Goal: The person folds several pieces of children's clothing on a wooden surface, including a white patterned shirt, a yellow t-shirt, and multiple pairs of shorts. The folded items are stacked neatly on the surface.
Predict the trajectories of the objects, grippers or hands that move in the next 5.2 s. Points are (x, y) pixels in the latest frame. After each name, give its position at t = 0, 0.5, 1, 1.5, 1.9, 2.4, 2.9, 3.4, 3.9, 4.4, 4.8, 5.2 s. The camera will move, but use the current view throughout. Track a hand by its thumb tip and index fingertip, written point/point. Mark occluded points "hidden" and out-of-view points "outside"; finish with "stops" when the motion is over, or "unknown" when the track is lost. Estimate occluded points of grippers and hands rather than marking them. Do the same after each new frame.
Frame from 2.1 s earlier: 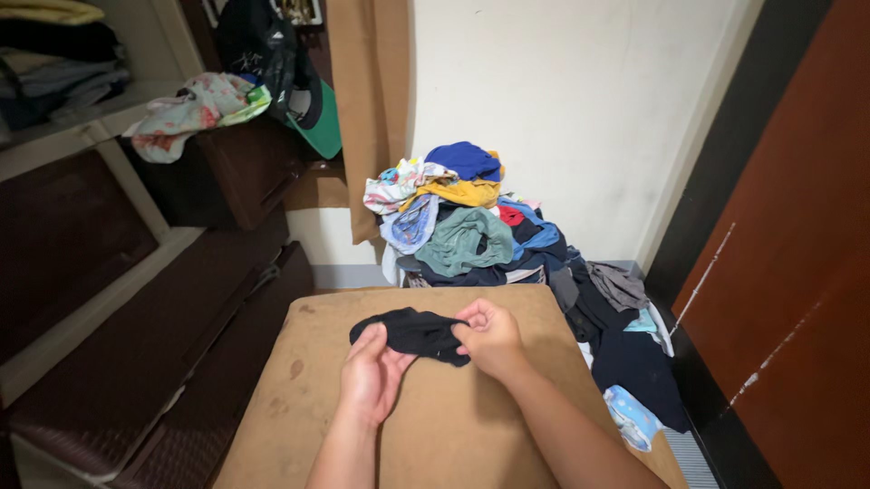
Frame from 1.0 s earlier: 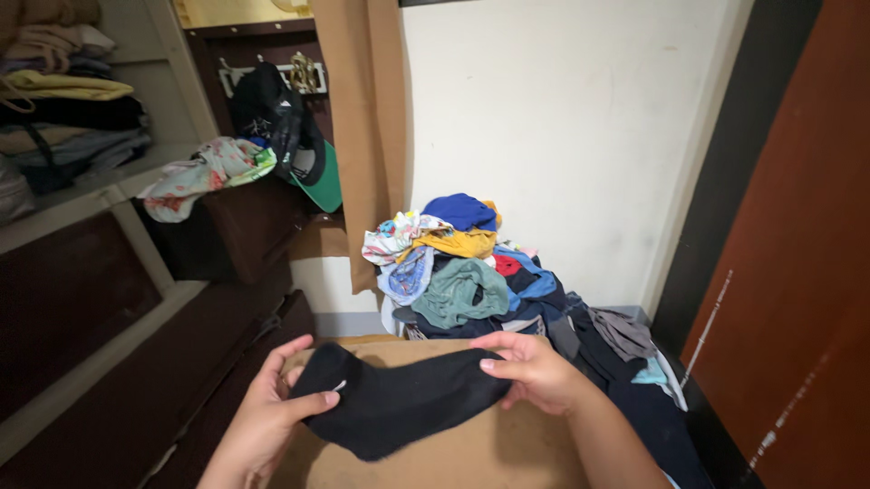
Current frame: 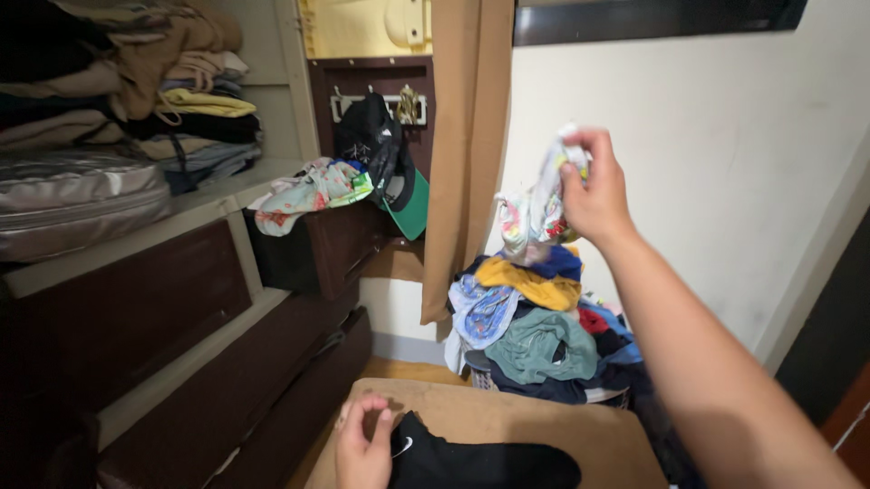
black sock: (476, 465) (476, 465) (612, 465) outside stops
white superhero-print shorts: (540, 204) (444, 488) (425, 452) (427, 469) (434, 469) (449, 467) (435, 466) (453, 464) (472, 484) (419, 420) outside outside
left hand: (392, 408)/(386, 400) (409, 311)/(418, 285) (370, 326)/(371, 322) (361, 395)/(367, 386) (351, 374)/(372, 376) (525, 485)/(531, 487) (353, 363)/(364, 360) (430, 427)/(378, 364) (495, 426)/(426, 363) (251, 461)/(241, 473) (402, 480)/(393, 368) outside/(595, 481)
right hand: (569, 170)/(572, 146) (482, 382)/(481, 379) (566, 415)/(567, 409) (489, 400)/(476, 385) (509, 414)/(480, 390) (426, 398)/(406, 395) (453, 373)/(424, 379) (507, 389)/(508, 323) (467, 332)/(481, 353) (578, 322)/(575, 334) (497, 419)/(484, 408) (412, 475)/(389, 452)

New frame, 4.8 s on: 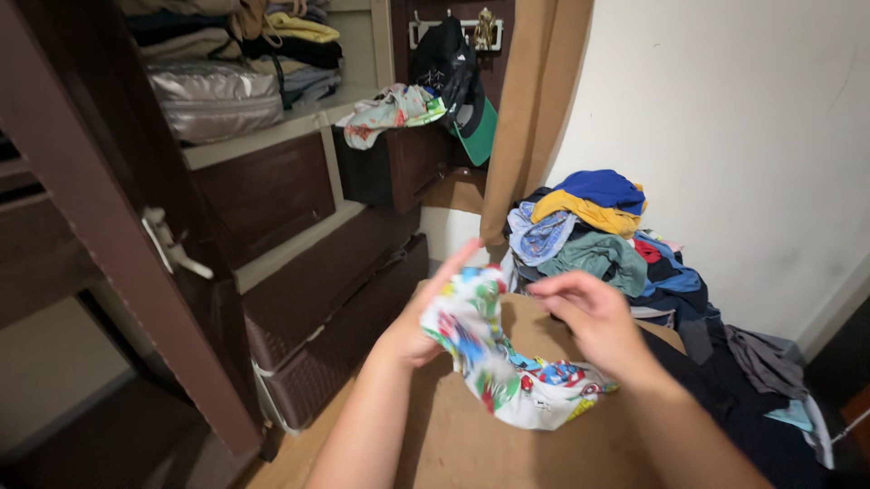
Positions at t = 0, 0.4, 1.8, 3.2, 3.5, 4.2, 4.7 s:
white superhero-print shorts: (503, 360) (534, 400) (504, 274) (534, 339) (532, 343) (530, 396) (532, 409)
left hand: (482, 315)/(477, 244) (546, 400)/(642, 314) (541, 205)/(577, 160) (483, 248)/(522, 189) (509, 219)/(528, 180) (491, 488)/(511, 454) (510, 357)/(501, 341)
right hand: (556, 306)/(546, 297) (486, 323)/(467, 309) (570, 244)/(555, 235) (599, 242)/(593, 235) (585, 210)/(575, 198) (609, 464)/(580, 447) (565, 321)/(578, 321)

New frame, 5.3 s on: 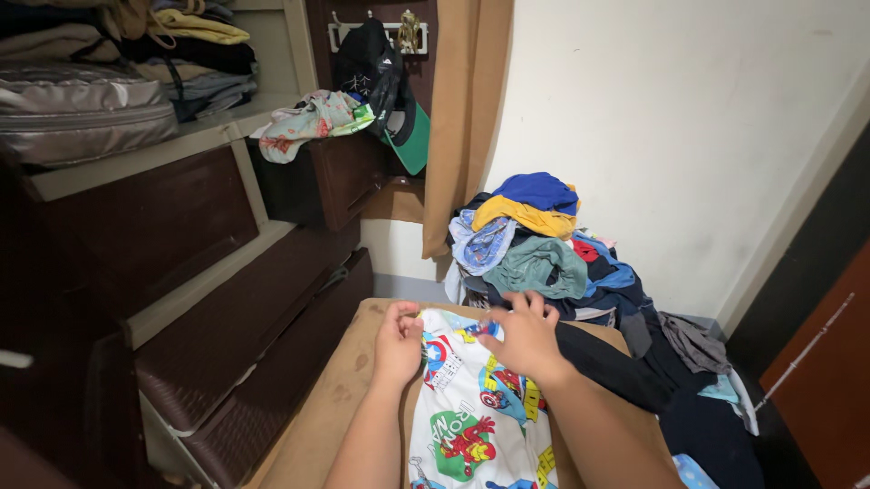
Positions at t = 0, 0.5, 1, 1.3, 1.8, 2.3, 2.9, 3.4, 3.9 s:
white superhero-print shorts: (478, 407) (480, 395) (468, 377) (468, 291) (467, 379) (462, 441) (461, 371) (449, 370) (456, 377)
left hand: (420, 320)/(420, 310) (433, 298)/(422, 291) (438, 445)/(445, 409) (417, 221)/(412, 189) (431, 221)/(421, 208) outside/(432, 482) (410, 334)/(403, 331) (400, 363)/(387, 344) (421, 334)/(407, 337)
right hand: (486, 334)/(488, 310) (557, 313)/(560, 298) (520, 402)/(511, 385) (531, 207)/(516, 191) (527, 211)/(519, 210) outside (494, 322)/(495, 323) (506, 346)/(513, 331) (486, 327)/(501, 328)

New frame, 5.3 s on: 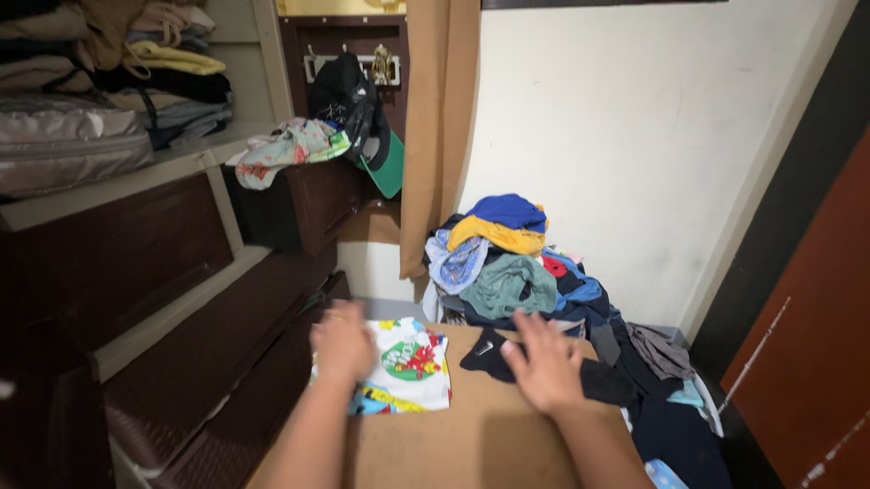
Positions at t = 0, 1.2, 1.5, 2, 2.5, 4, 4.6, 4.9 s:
black sock: (544, 364) (590, 433) stops
white superhero-print shorts: (394, 367) (305, 423) stops
yellow printed t-shirt: (496, 236) (552, 267) (473, 270) (454, 351) (453, 380) (476, 392) (452, 353) (481, 350)
left hand: (371, 334)/(356, 302) (491, 228)/(476, 199) (408, 186)/(423, 169) (449, 251)/(459, 249) (358, 333)/(380, 326) (405, 382)/(447, 348) (409, 376)/(416, 340) (331, 355)/(349, 356)
right hand: (509, 349)/(515, 321) (501, 179)/(476, 167) (580, 218)/(573, 209) (460, 226)/(479, 198) (482, 327)/(480, 334) (518, 358)/(499, 340) (551, 305)/(543, 304) (596, 278)/(600, 274)

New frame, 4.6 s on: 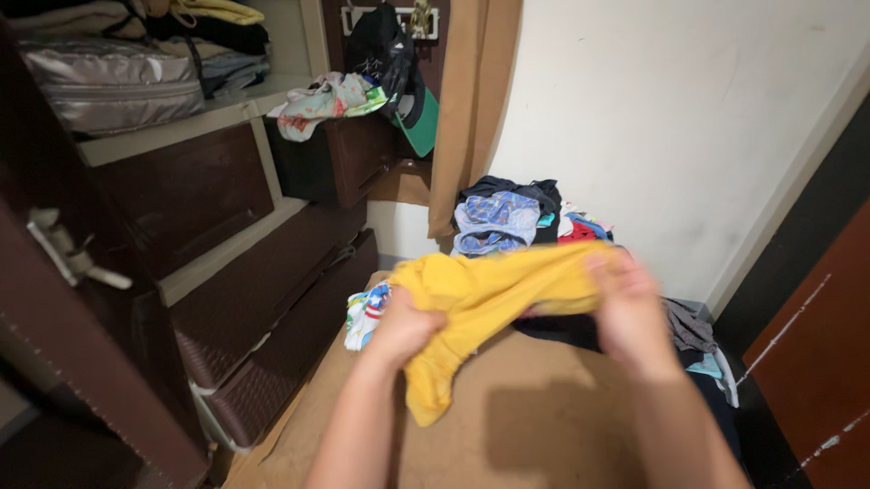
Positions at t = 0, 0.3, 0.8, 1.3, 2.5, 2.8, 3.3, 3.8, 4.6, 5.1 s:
yellow printed t-shirt: (489, 299) (515, 301) (509, 324) (515, 311) (555, 327) (489, 340) (503, 364) (456, 361) (461, 334) (520, 286)
left hand: (449, 315)/(457, 285) (376, 293)/(391, 297) (470, 279)/(463, 301) (500, 310)/(486, 313) (490, 252)/(513, 252) (471, 336)/(464, 270) (437, 278)/(476, 287) (565, 377)/(536, 399) (427, 224)/(440, 233) (492, 90)/(474, 90)
right hand: (591, 259)/(582, 258) (636, 239)/(641, 236) (472, 335)/(458, 339) (511, 296)/(488, 284) (554, 177)/(568, 180) (512, 321)/(497, 307) (510, 304)/(497, 302) (491, 309)/(465, 291) (750, 202)/(735, 200) (506, 251)/(466, 230)

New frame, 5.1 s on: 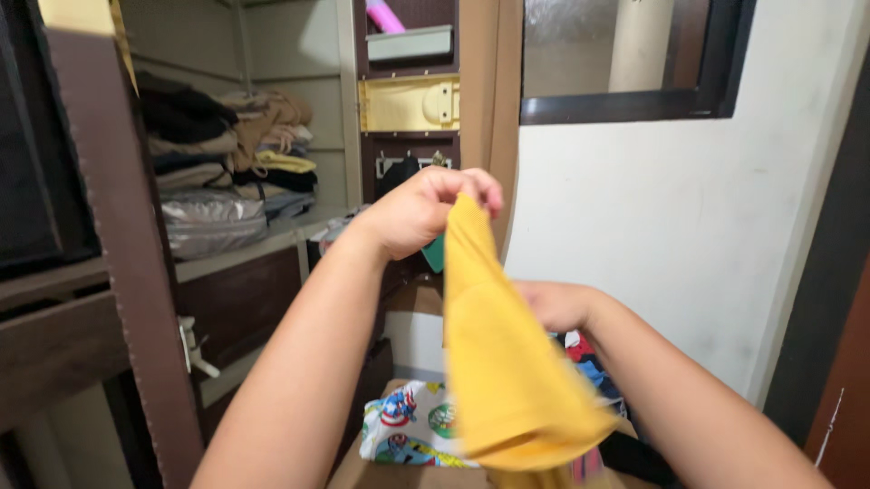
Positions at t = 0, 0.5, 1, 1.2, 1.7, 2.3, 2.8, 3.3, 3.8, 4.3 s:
yellow printed t-shirt: (510, 360) (502, 337) (521, 305) (535, 297) (541, 323) (502, 453) (497, 397) (484, 376) outside outside
left hand: (480, 222)/(468, 223) (436, 247)/(439, 218) (436, 178)/(423, 186) (433, 260)/(420, 221) (330, 253)/(327, 231) (436, 425)/(410, 435) (398, 345)/(390, 338) (385, 334)/(376, 326) outside (509, 430)/(503, 416)
right hand: (498, 333)/(468, 318) (581, 251)/(549, 228) (614, 201)/(606, 184) (610, 209)/(607, 197) (712, 238)/(686, 212) (573, 433)/(605, 451) (610, 340)/(613, 335) (587, 309)/(576, 296) outside outside

